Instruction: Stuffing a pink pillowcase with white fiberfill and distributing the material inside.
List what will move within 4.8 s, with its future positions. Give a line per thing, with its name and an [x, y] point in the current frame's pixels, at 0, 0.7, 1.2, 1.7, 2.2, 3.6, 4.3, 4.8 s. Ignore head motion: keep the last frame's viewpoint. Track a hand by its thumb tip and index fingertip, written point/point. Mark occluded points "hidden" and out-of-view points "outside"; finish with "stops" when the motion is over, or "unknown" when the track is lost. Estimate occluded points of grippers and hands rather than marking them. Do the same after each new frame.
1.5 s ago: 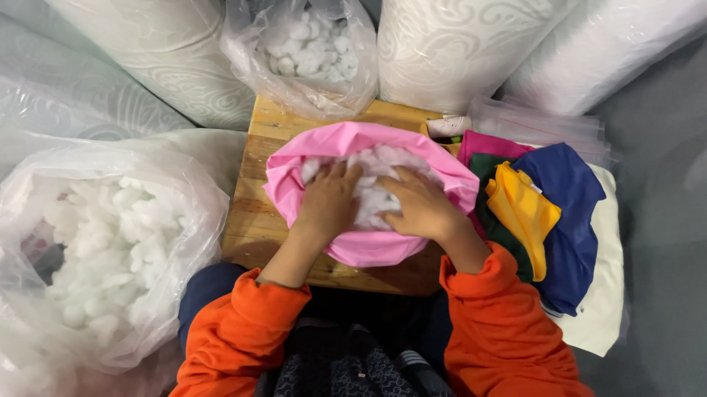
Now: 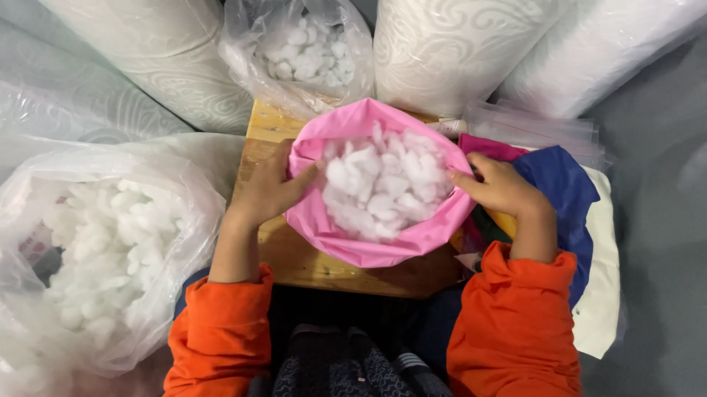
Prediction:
pink pillowcase filled with white fiberfill: [380, 185] [383, 158] [381, 168] [381, 181] [378, 184] [376, 170] [364, 172] [344, 184]
left hand: [313, 168]/[305, 158] [247, 118]/[254, 98] [292, 138]/[283, 112] [340, 187]/[356, 167] [373, 190]/[385, 173] [340, 151]/[342, 135] [308, 171]/[306, 139] [247, 182]/[257, 128]
right hand: [454, 177]/[461, 166] [514, 113]/[511, 109] [481, 131]/[482, 122] [390, 231]/[379, 162] [397, 174]/[394, 171] [423, 151]/[421, 144] [351, 227]/[374, 237] [414, 205]/[421, 165]

